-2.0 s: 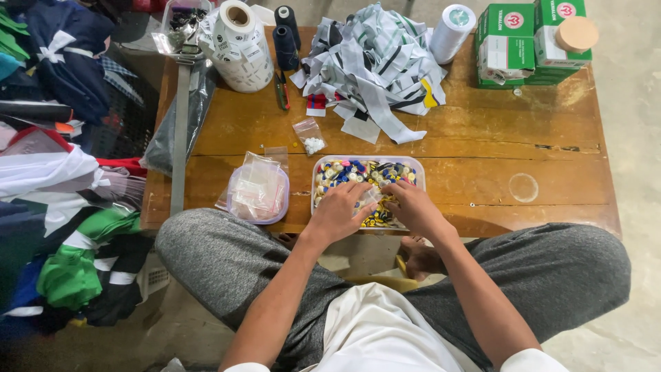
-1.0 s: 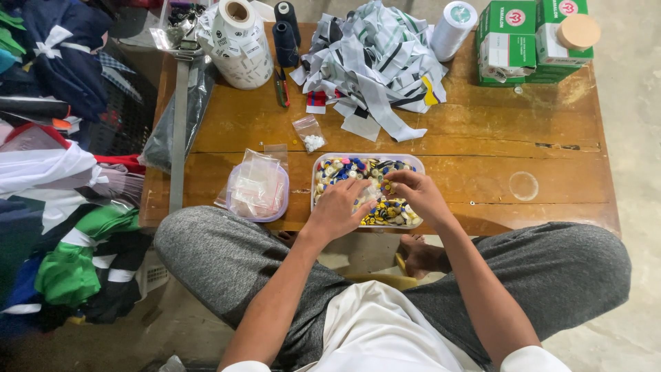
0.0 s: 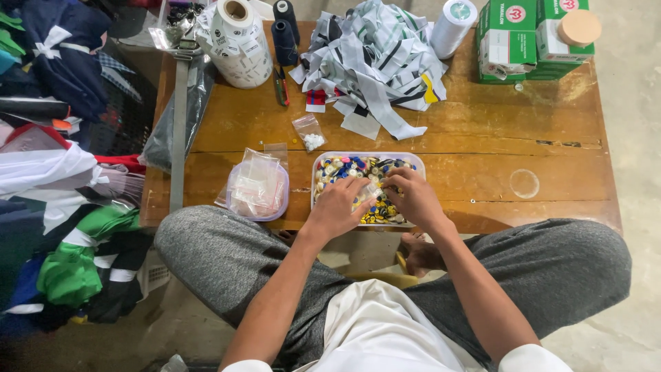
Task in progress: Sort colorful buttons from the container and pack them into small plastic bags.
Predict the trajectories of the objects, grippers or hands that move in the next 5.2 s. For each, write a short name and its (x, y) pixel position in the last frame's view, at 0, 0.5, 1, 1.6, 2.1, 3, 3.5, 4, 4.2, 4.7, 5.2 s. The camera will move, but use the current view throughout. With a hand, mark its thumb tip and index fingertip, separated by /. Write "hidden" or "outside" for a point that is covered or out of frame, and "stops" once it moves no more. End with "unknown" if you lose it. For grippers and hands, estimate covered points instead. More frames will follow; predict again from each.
right hand: (387, 192)/(384, 186) (388, 194)/(386, 182) (396, 188)/(392, 179) (393, 192)/(388, 180) (387, 195)/(385, 186) (384, 182)/(380, 175) (619, 182)/(625, 92) (405, 270)/(395, 254) (410, 269)/(399, 253) (425, 277)/(413, 253) (483, 265)/(471, 237)

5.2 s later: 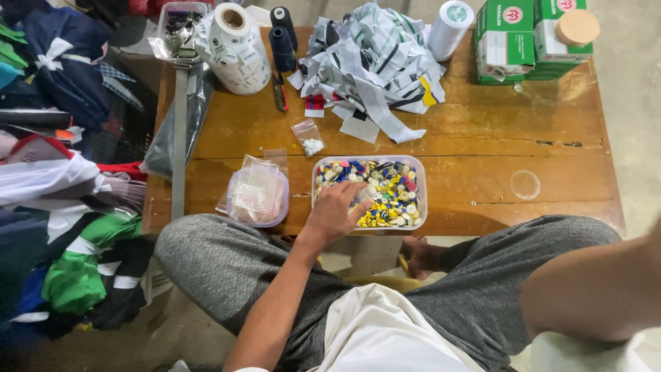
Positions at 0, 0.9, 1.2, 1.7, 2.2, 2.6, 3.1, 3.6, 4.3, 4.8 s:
small clear plastic bag: (366, 195) (352, 191) (355, 191) (361, 192) (357, 190) (352, 185) stops
small dark metal clip: hidden hidden hidden hidden hidden (457, 171) (454, 171) (453, 175) (451, 183) (451, 183)
left hand: (371, 204)/(368, 185) (368, 196)/(359, 178) (371, 197)/(361, 179) (376, 197)/(368, 178) (371, 191)/(365, 178) (364, 185)/(355, 171) (362, 188)/(353, 176) (362, 189)/(356, 179) (368, 189)/(358, 172) (370, 192)/(362, 172)
right hand: (481, 270)/(470, 240) (382, 207)/(378, 198) (386, 208)/(382, 201) (390, 208)/(384, 206) (397, 188)/(393, 179) (453, 174)/(457, 166) (443, 172)/(449, 169) (424, 185)/(426, 170) (396, 187)/(397, 169) (380, 196)/(371, 184)

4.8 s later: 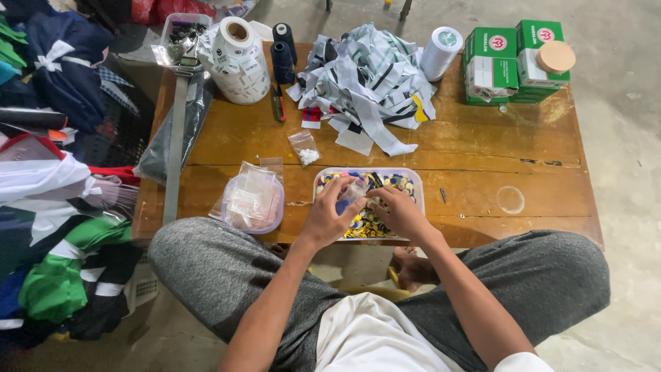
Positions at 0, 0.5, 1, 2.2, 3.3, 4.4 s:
small clear plastic bag: (352, 193) (351, 194) (352, 194) (358, 202) stops
right hand: (374, 206)/(366, 194) (393, 190)/(380, 186) (388, 204)/(382, 179) (384, 206)/(376, 193) (381, 196)/(379, 194) (378, 198)/(375, 189)

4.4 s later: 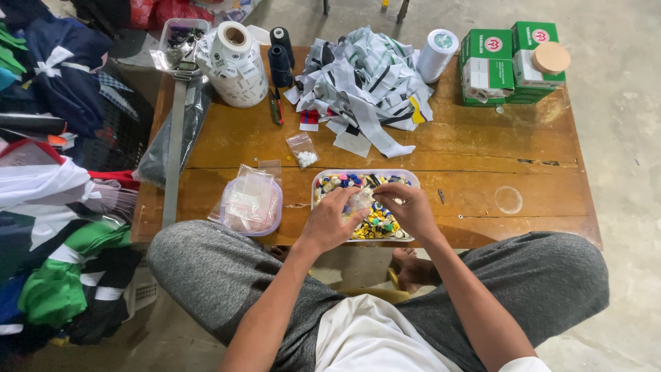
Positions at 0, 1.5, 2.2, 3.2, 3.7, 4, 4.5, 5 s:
right hand: (376, 198)/(372, 189) (380, 199)/(374, 192) (384, 195)/(378, 191) (371, 208)/(363, 201) (371, 209)/(363, 201) (377, 196)/(374, 188) (372, 211)/(369, 205) (382, 192)/(379, 185)

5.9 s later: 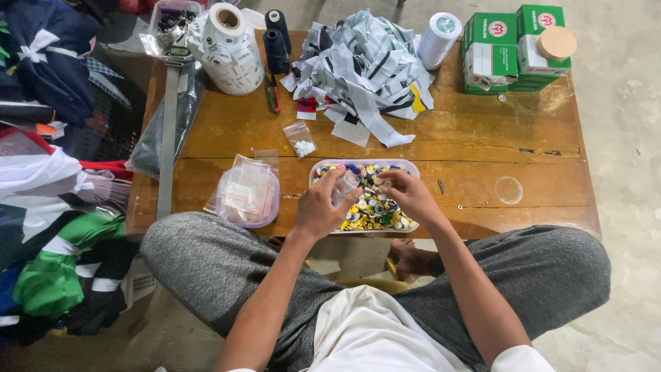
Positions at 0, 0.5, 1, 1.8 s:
small clear plastic bag: (345, 187) (349, 190) (353, 193) (359, 199)
left hand: (360, 191)/(348, 176) (365, 195)/(353, 178) (368, 198)/(356, 182) (371, 209)/(360, 190)

